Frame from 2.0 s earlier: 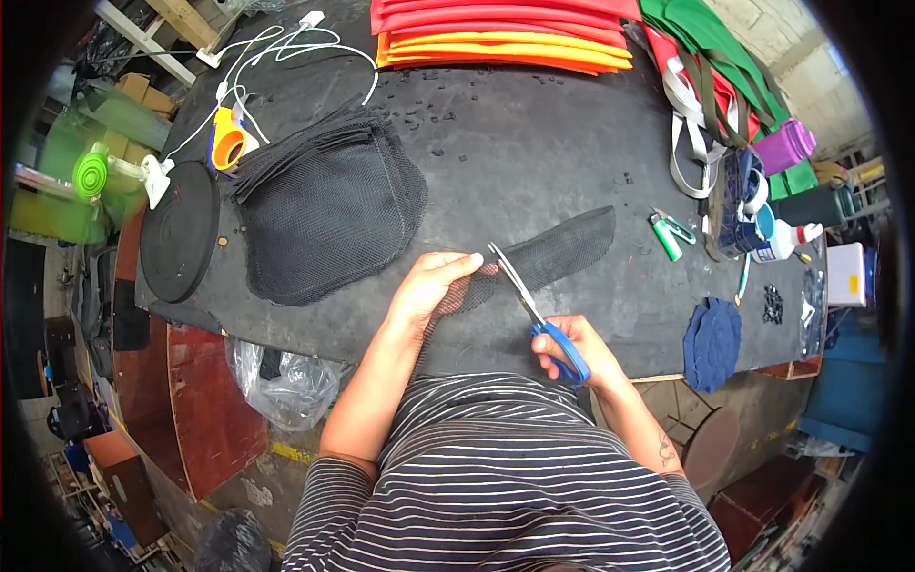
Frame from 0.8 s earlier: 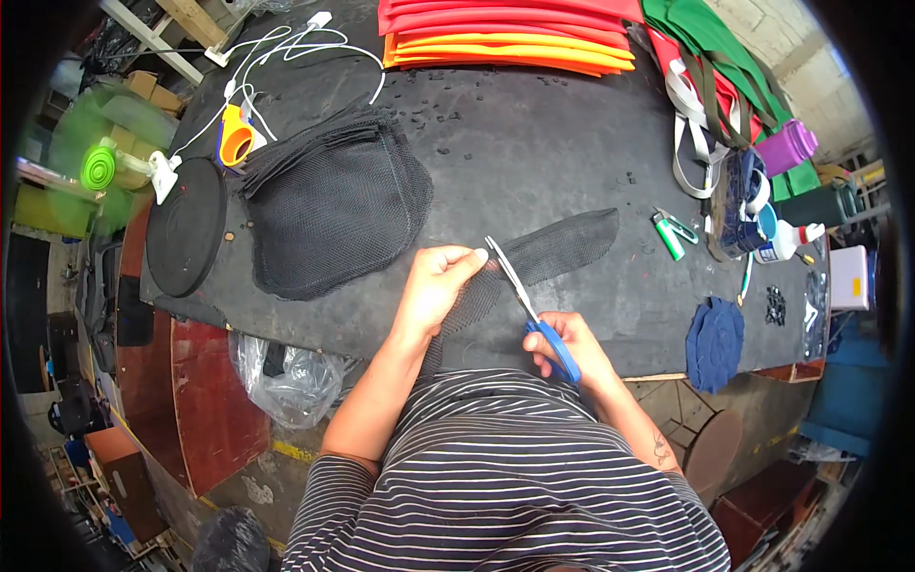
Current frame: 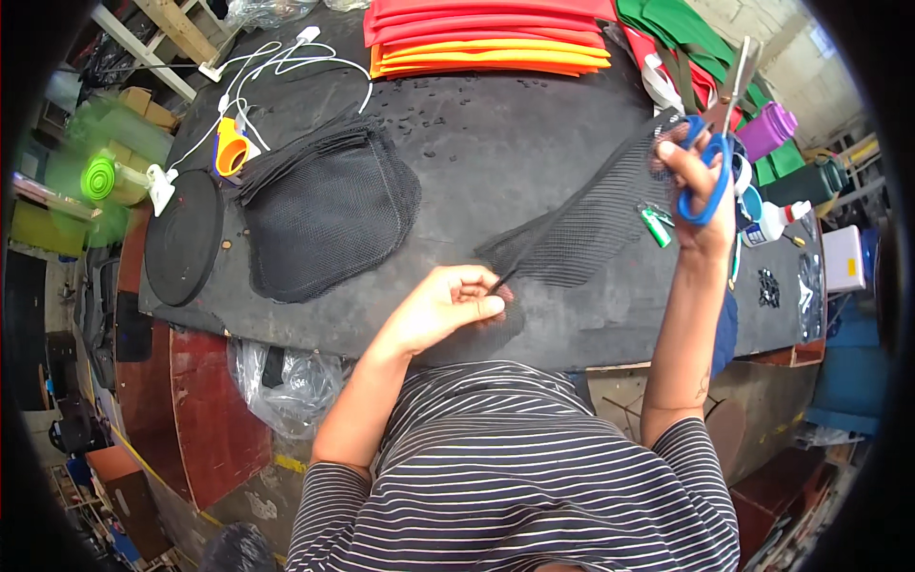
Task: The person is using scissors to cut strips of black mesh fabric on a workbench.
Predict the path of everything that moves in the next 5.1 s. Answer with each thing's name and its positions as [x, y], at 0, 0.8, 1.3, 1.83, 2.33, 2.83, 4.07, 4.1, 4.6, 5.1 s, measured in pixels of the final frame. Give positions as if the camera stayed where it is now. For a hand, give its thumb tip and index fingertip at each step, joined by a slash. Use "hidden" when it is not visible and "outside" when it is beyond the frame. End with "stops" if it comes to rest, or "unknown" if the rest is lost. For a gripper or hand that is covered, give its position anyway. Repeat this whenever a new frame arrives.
blue-handled scissors: [718, 132] [542, 326] [527, 311] [529, 314] [520, 314] [522, 312] [535, 326] [533, 326] [521, 308] [518, 309]
long black mesh strip: [550, 250] [475, 269] [475, 272] [474, 273] [474, 278] [470, 283] stops
left hand: [502, 298]/[506, 299] [467, 253]/[473, 262] stops
right hand: [665, 150]/[671, 139] [543, 346]/[537, 356] [523, 327]/[521, 339] [520, 334]/[529, 345] [512, 338]/[519, 344] [509, 337]/[522, 343] [539, 339]/[536, 348] [532, 346]/[530, 357] [513, 324]/[523, 337] [508, 331]/[522, 339]

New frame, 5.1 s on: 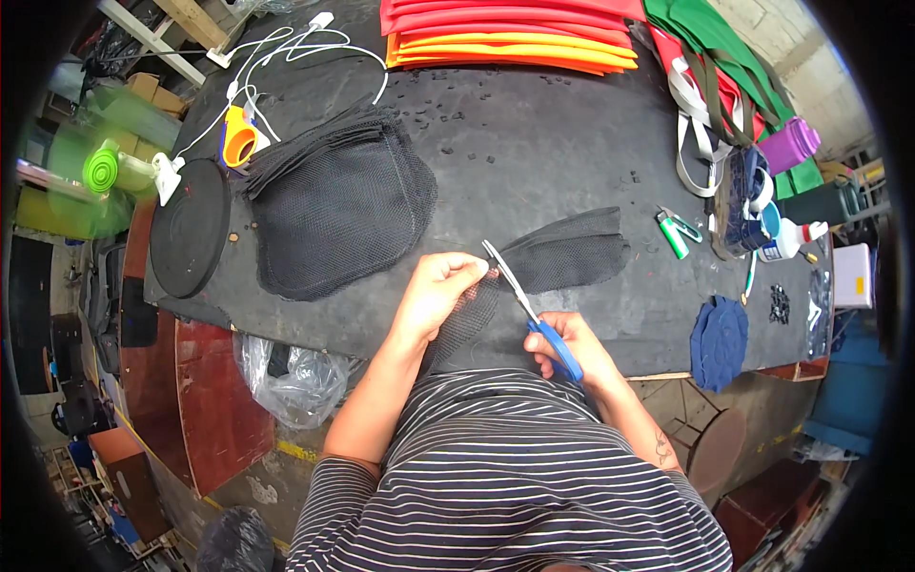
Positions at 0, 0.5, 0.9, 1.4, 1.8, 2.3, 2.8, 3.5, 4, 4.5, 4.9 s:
blue-handled scissors: [533, 317] [530, 321] [534, 317] [723, 188] [660, 218] [540, 334] [525, 320] [522, 321] [542, 295] [728, 213] [591, 285]
long black mesh strip: [479, 290] [478, 294] [481, 293] [549, 272] [483, 273] [474, 281] [472, 289] [469, 293] [482, 303] [553, 287] [472, 289]
left hand: [486, 264]/[495, 272] [483, 263]/[486, 275] [487, 264]/[491, 272] [525, 303]/[519, 302] [473, 276]/[470, 282] [470, 264]/[474, 266] [471, 270]/[477, 271] [470, 266]/[476, 268] [489, 270]/[494, 269] [501, 318]/[498, 320] [477, 273]/[477, 282]
right hand: [522, 340]/[535, 347] [521, 347]/[529, 349] [520, 343]/[536, 346] [673, 194]/[682, 185] [635, 236]/[658, 237] [542, 353]/[535, 361] [517, 339]/[520, 349] [512, 345]/[517, 351] [521, 326]/[534, 325] [679, 220]/[691, 206] [582, 311]/[575, 309]

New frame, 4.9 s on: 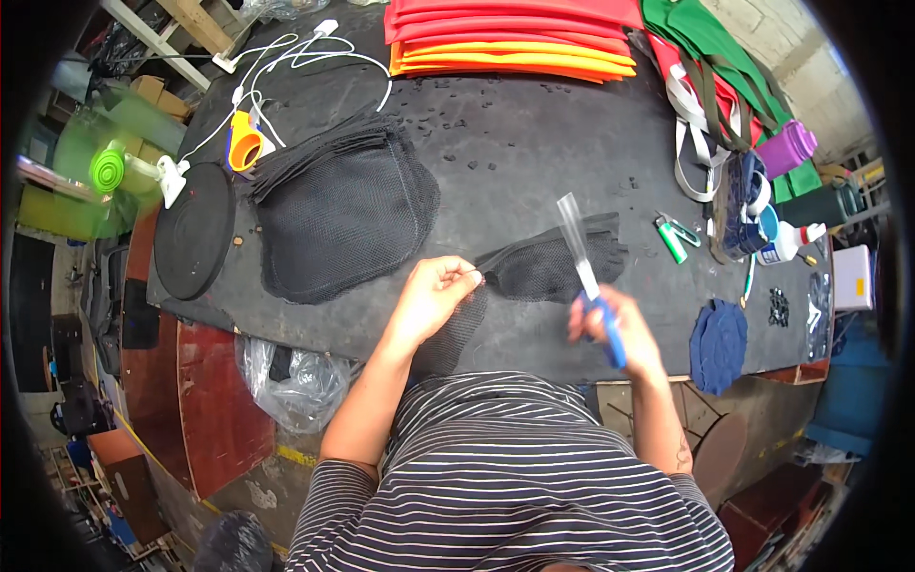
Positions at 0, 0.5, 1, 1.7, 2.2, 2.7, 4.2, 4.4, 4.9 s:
blue-handled scissors: [592, 289] [530, 324] [526, 326] [527, 323] [697, 203] [587, 291] [519, 322] [525, 321] [672, 209]
long black mesh strip: [475, 293] [470, 299] [464, 305] [467, 308] [542, 287] [469, 292] [468, 301] [466, 305] [533, 292]
left hand: [480, 278]/[480, 286] [480, 274]/[486, 282] [476, 270]/[481, 281] [483, 272]/[485, 281] [519, 320]/[509, 320] [471, 271]/[472, 281] [473, 271]/[479, 282] [473, 270]/[478, 280] [505, 311]/[499, 311]
right hand: [583, 314]/[576, 313] [526, 343]/[534, 355] [518, 351]/[530, 357] [514, 349]/[532, 354] [646, 212]/[655, 205] [573, 322]/[574, 317] [510, 347]/[521, 353] [514, 348]/[529, 353] [615, 231]/[634, 216]

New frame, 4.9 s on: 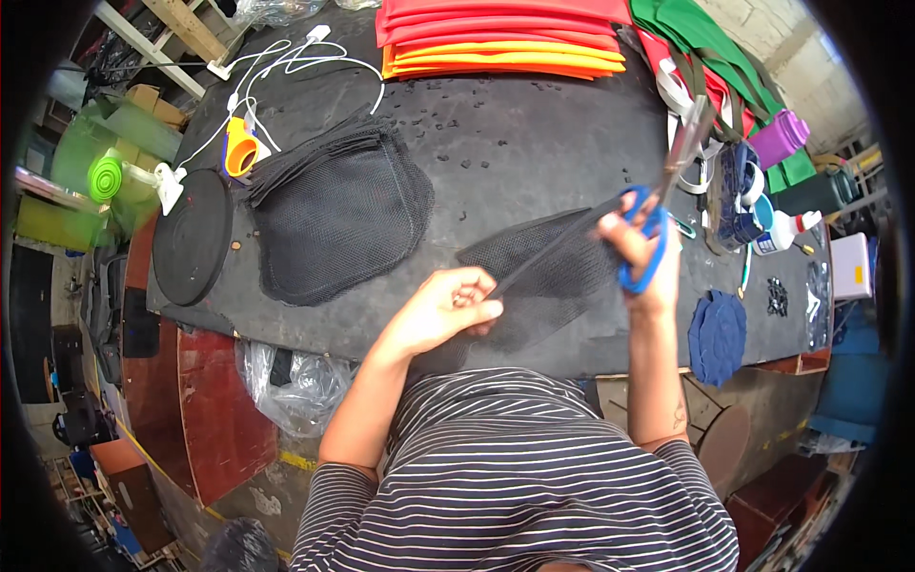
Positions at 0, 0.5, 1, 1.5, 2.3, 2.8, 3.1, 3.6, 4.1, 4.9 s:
blue-handled scissors: [661, 197] [608, 246] [526, 325] [517, 317] [515, 321] [543, 284] [634, 201] [671, 206] [675, 204] [527, 327]
long black mesh strip: [526, 286] [462, 282] [460, 292] [457, 299] [454, 300] [459, 314] [521, 270] [503, 281] [475, 284] [457, 291]
left hand: [499, 306]/[493, 306] [464, 269]/[465, 282] [469, 272]/[471, 281] [468, 274]/[475, 283] [466, 272]/[471, 280] [481, 276]/[482, 275] [512, 296]/[502, 285] [436, 262]/[463, 279] [458, 294]/[454, 296] [455, 258]/[463, 264]
right hand: [605, 222]/[623, 206] [585, 265]/[591, 262] [521, 346]/[531, 358] [512, 336]/[523, 350] [510, 345]/[522, 353] [517, 316]/[527, 311] [577, 224]/[595, 211] [633, 216]/[643, 209] [642, 221]/[648, 213] [522, 351]/[528, 357]

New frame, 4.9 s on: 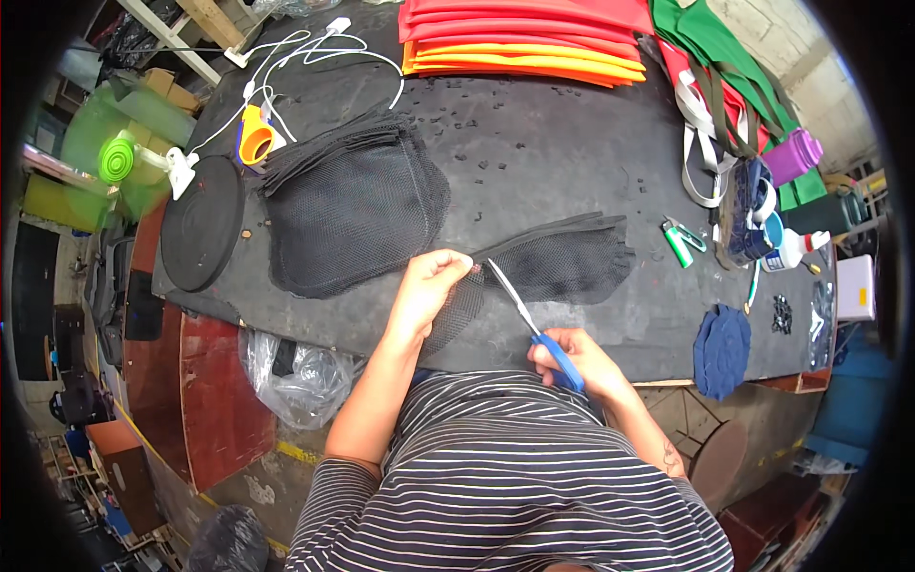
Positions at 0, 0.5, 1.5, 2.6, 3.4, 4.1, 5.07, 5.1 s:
blue-handled scissors: [536, 332] [523, 322] [745, 215] [606, 220] [604, 259] [539, 338] [523, 330] [522, 330]
long black mesh strip: [469, 292] [466, 298] [548, 290] [500, 285] [474, 291] [468, 302] [464, 310] [464, 310]
left hand: [469, 259]/[476, 266] [473, 265]/[482, 271] [488, 321]/[494, 334] [495, 260]/[495, 256] [478, 266]/[476, 274] stops
right hand: [531, 355]/[535, 361] [512, 342]/[521, 349] [706, 215]/[707, 193] [564, 280]/[569, 224] [584, 292]/[591, 284] [541, 359]/[539, 373] [515, 353]/[523, 359] [514, 353]/[523, 359]

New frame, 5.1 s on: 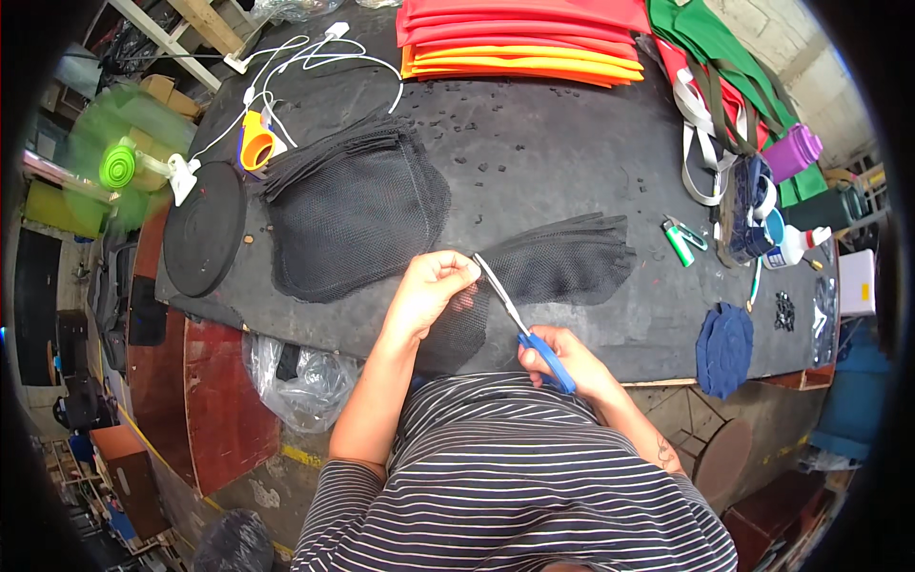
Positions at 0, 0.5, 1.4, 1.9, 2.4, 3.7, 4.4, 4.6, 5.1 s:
blue-handled scissors: [525, 332] [529, 327] [665, 215] [544, 340] [530, 323] [539, 311] [715, 205] [647, 227] [537, 331]
long black mesh strip: [466, 312] [466, 313] [473, 303] [465, 308] [463, 311] [466, 317] [514, 284] [470, 287] [466, 293]
left hand: [477, 269]/[478, 274] [479, 270]/[478, 276] [478, 290]/[478, 297] [473, 271]/[475, 279] [477, 274]/[480, 284] [483, 275]/[485, 282] [471, 308]/[469, 317] [467, 284]/[469, 289] [470, 270]/[479, 281]
right hand: [517, 354]/[526, 360] [518, 351]/[532, 359] [638, 222]/[657, 221] [547, 368]/[542, 368] [527, 346]/[536, 356] [525, 341]/[539, 343] [674, 212]/[684, 202] [624, 238]/[639, 243] [533, 352]/[539, 361]

